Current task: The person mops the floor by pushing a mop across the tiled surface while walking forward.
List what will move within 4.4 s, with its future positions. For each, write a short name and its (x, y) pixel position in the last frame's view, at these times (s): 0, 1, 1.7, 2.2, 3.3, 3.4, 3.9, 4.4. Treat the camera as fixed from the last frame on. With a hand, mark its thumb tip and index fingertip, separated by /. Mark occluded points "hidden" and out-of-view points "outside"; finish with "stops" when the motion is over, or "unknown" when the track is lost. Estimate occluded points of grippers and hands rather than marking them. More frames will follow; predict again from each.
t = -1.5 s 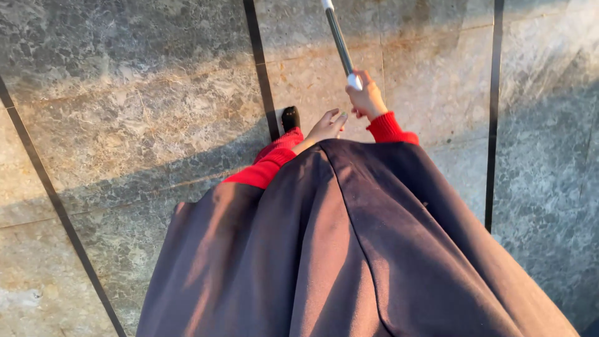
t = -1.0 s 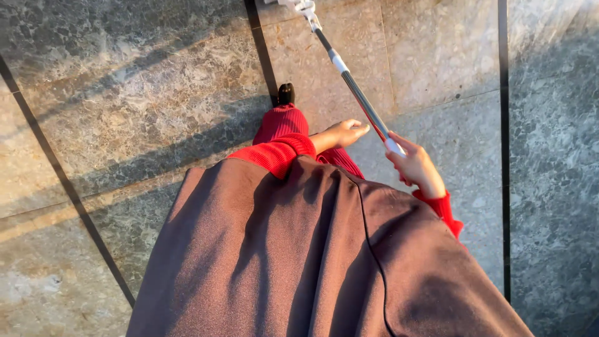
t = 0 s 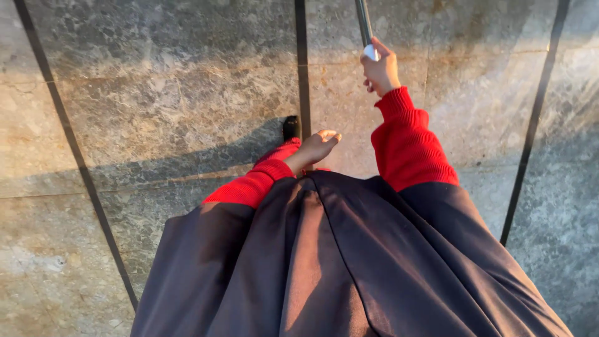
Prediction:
flat mop with grey and white handle: (365, 26) (355, 145) (340, 130) (324, 21) (315, 186) (313, 180) (304, 86) outside
left hand: (339, 138)/(334, 135) (373, 171)/(353, 159) (347, 161)/(354, 166) (290, 102)/(302, 108) (322, 191)/(326, 191) (316, 187)/(320, 187) (290, 144)/(295, 147) (250, 102)/(259, 104)
right hand: (363, 57)/(373, 37) (372, 217)/(379, 191) (355, 191)/(360, 165) (323, 34)/(332, 10) (342, 263)/(350, 244) (339, 252)/(347, 237) (318, 117)/(326, 102) outside

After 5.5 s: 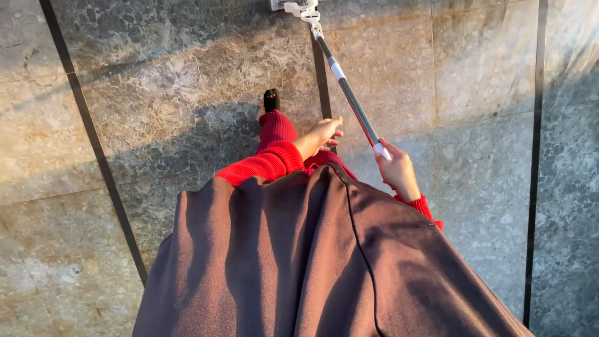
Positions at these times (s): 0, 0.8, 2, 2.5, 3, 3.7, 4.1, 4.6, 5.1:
flat mop with grey and white handle: (341, 78) outside (312, 66) outside outside (281, 69) (273, 77) outside outside
left hand: (340, 118)/(342, 124) (270, 45)/(273, 54) (323, 105)/(334, 120) (282, 81)/(287, 90) (238, 30)/(253, 41) (308, 101)/(320, 116) (303, 104)/(310, 118) (263, 75)/(269, 80) (204, 21)/(212, 29)
right hand: (376, 152)/(380, 139) outside (329, 150)/(334, 125) (295, 62)/(304, 38) outside (298, 137)/(304, 109) (296, 151)/(298, 128) (272, 53)/(278, 30) outside

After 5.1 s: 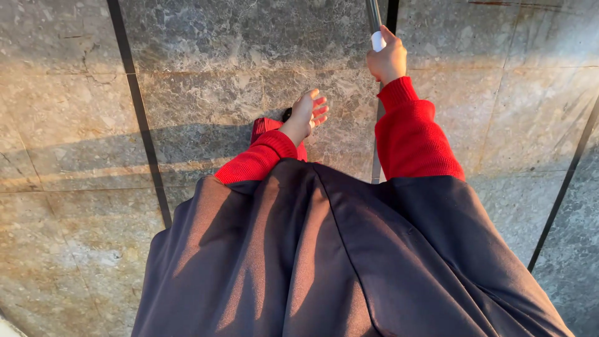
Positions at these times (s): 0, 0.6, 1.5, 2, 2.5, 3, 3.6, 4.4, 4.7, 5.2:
flat mop with grey and white handle: (374, 19) (351, 147) (329, 135) (307, 36) (297, 66) (276, 190) (271, 116) (249, 32) (249, 107) (250, 194)
left hand: (316, 91)/(318, 94) (347, 175)/(349, 176) (323, 164)/(325, 163) (292, 111)/(295, 112) (268, 142)/(275, 140) (294, 196)/(298, 195) (266, 169)/(270, 169) (222, 116)/(232, 115) (253, 156)/(260, 153) (260, 193)/(265, 192)
right hand: (374, 52)/(386, 24) (361, 208)/(371, 185) (342, 193)/(348, 177) (310, 65)/(315, 50) (304, 107)/(312, 91) (296, 253)/(303, 233) (284, 169)/(291, 152) (255, 75)/(263, 51) (263, 162)/(271, 133) (280, 262)/(289, 245)

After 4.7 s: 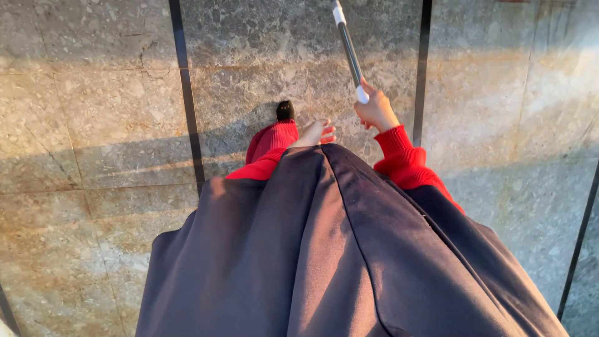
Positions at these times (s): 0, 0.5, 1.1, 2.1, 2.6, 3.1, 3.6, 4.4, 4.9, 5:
flat mop with grey and white handle: (349, 49) (357, 127) (348, 31) (351, 70) (350, 152) (358, 80) outside (413, 105) (393, 128) (396, 121)
left hand: (325, 120)/(328, 120) (337, 152)/(338, 155) (305, 122)/(307, 125) (316, 136)/(318, 138) (342, 177)/(343, 178) (346, 143)/(347, 147) (324, 67)/(324, 73) (377, 150)/(376, 152) (383, 163)/(379, 164) (378, 155)/(375, 158)
right hand: (360, 104)/(364, 78) (385, 197)/(391, 181) (356, 61)/(362, 46) (357, 103)/(365, 88) (365, 225)/(372, 212) (364, 128)/(372, 116) outside (424, 156)/(429, 145) (394, 206)/(402, 193) (397, 192)/(404, 181)

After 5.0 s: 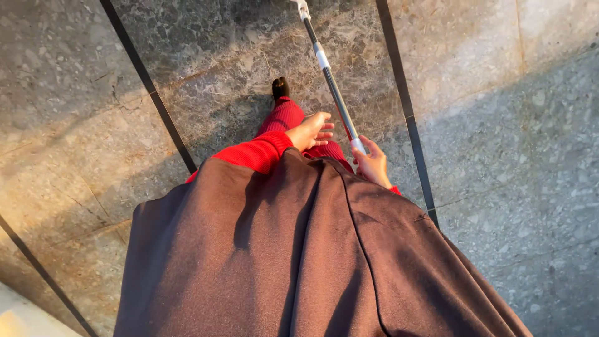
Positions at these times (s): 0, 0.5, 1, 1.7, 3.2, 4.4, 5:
flat mop with grey and white handle: (328, 75) outside outside (394, 66) outside outside outside
left hand: (329, 116)/(331, 119) (293, 59)/(297, 64) (278, 13)/(285, 19) (404, 92)/(404, 96) outside (457, 29)/(436, 40) outside/(417, 6)
right hand: (352, 148)/(361, 134) outside outside (431, 159)/(436, 148) outside outside outside

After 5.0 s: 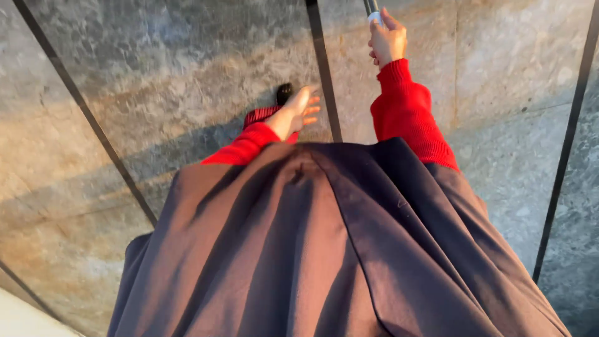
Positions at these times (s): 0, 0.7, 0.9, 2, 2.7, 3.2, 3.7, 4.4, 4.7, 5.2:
flat mop with grey and white handle: (373, 9) (369, 168) (360, 184) (277, 15) (266, 149) (258, 196) (213, 134) (154, 23) (152, 79) (172, 190)
left hand: (317, 89)/(318, 95) (392, 188)/(385, 184) (380, 187)/(374, 183) (235, 127)/(244, 130) (283, 183)/(289, 180) (286, 205)/(291, 197) (244, 169)/(253, 167) (168, 124)/(183, 121) (184, 149)/(197, 146) (215, 204)/(227, 200)
right hand: (373, 27)/(380, 14) (408, 248)/(413, 228) (409, 273)/(413, 256) (282, 35)/(290, 24) (287, 194)/(296, 177) (294, 268)/(303, 248) (239, 188)/(250, 168) (158, 49)/(174, 25) (169, 115)/(183, 92) (207, 248)/(215, 230)

